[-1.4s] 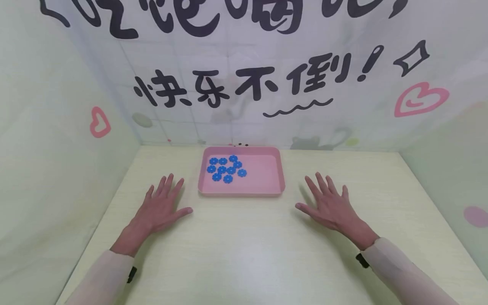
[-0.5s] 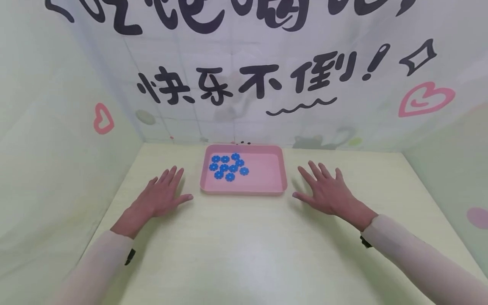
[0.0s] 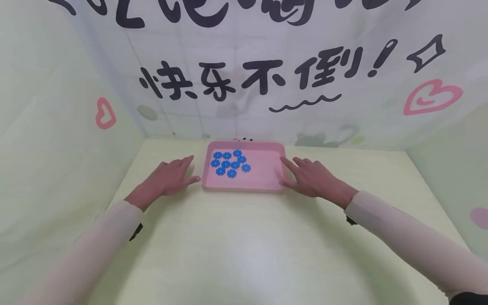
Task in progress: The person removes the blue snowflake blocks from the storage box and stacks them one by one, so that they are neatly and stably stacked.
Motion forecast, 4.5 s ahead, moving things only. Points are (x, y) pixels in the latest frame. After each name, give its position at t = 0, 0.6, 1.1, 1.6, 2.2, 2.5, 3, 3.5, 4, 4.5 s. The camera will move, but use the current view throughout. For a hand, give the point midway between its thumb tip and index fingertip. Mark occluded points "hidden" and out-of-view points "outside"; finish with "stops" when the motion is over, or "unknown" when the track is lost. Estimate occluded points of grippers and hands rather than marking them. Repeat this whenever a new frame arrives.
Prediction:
blue snowflake block: (246, 168) (246, 168) (246, 168) (246, 168) (247, 168) (246, 171) (251, 165) (275, 148) (298, 154) (300, 165)
left hand: (195, 167) (203, 157) (208, 162) stops
right hand: (284, 170) (263, 160) (252, 161) (247, 165) (246, 169) (246, 171) (251, 161) (277, 144) (302, 152) (304, 162)

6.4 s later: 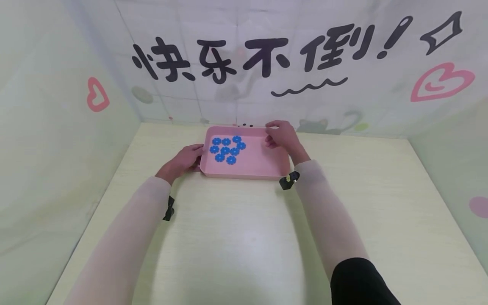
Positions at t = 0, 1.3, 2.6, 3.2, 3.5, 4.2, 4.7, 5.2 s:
blue snowflake block: (242, 146) (241, 147) (266, 140) (295, 142) (304, 146) (301, 152) stops
right hand: (267, 128) (242, 148) (267, 137) (298, 138) (307, 143) (305, 149) (305, 150) (301, 140)

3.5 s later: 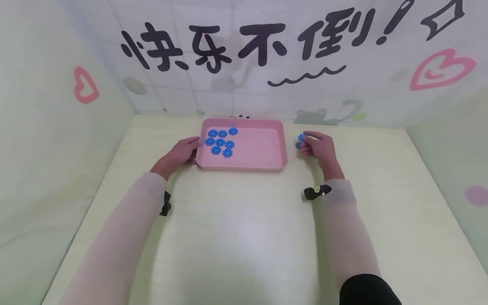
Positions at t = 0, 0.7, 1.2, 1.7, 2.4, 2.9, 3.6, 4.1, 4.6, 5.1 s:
blue snowflake block: (233, 131) (233, 131) (233, 131) (233, 131) (233, 131) (233, 131) (234, 136) (236, 139) (246, 138) (279, 135)
right hand: (304, 135) (303, 141) (302, 142) (298, 132) (252, 123) (236, 129) (235, 135) (236, 141) (247, 137) (280, 132)

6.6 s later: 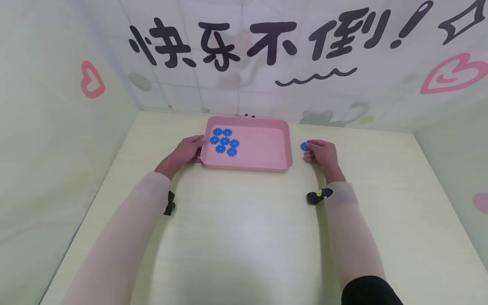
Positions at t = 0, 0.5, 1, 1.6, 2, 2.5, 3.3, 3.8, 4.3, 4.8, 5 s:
blue snowflake block: (232, 152) (232, 152) (232, 152) (232, 152) (232, 152) (232, 152) (235, 151) (261, 138) (295, 134) (306, 140) (304, 143)
right hand: (310, 142) (311, 141) (294, 126) (253, 130) (236, 142) (230, 150) (237, 150) (260, 137) (296, 132) (309, 136) (309, 138)

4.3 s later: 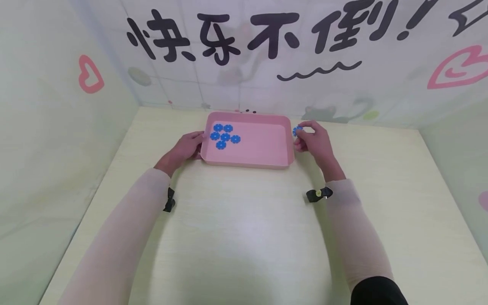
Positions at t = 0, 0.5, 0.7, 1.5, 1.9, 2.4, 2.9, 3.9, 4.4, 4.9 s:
blue snowflake block: (297, 130) (308, 138) (307, 140) stops
blue snowflake block: (236, 139) (236, 139) (236, 139) (236, 139) (236, 139) (236, 139) (236, 139) (235, 140) (243, 137) (256, 137)
right hand: (298, 129) (312, 133) (311, 135) (311, 138) (313, 132) (292, 119) (257, 126) (236, 140) (242, 140) (256, 135)

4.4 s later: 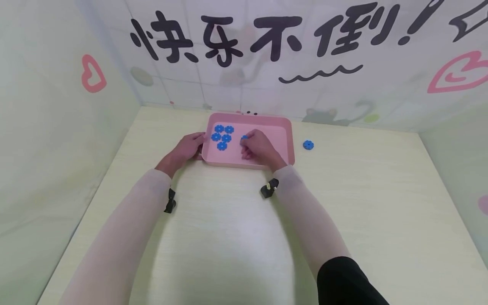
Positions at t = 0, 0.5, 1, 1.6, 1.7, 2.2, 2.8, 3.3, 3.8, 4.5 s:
blue snowflake block: (245, 138) (258, 139) (289, 130) (310, 139) (309, 141) (307, 143) stops
right hand: (243, 141) (257, 136) (289, 128) (313, 136) (314, 137) (312, 140) (313, 136) (282, 116) (237, 127) (221, 144)

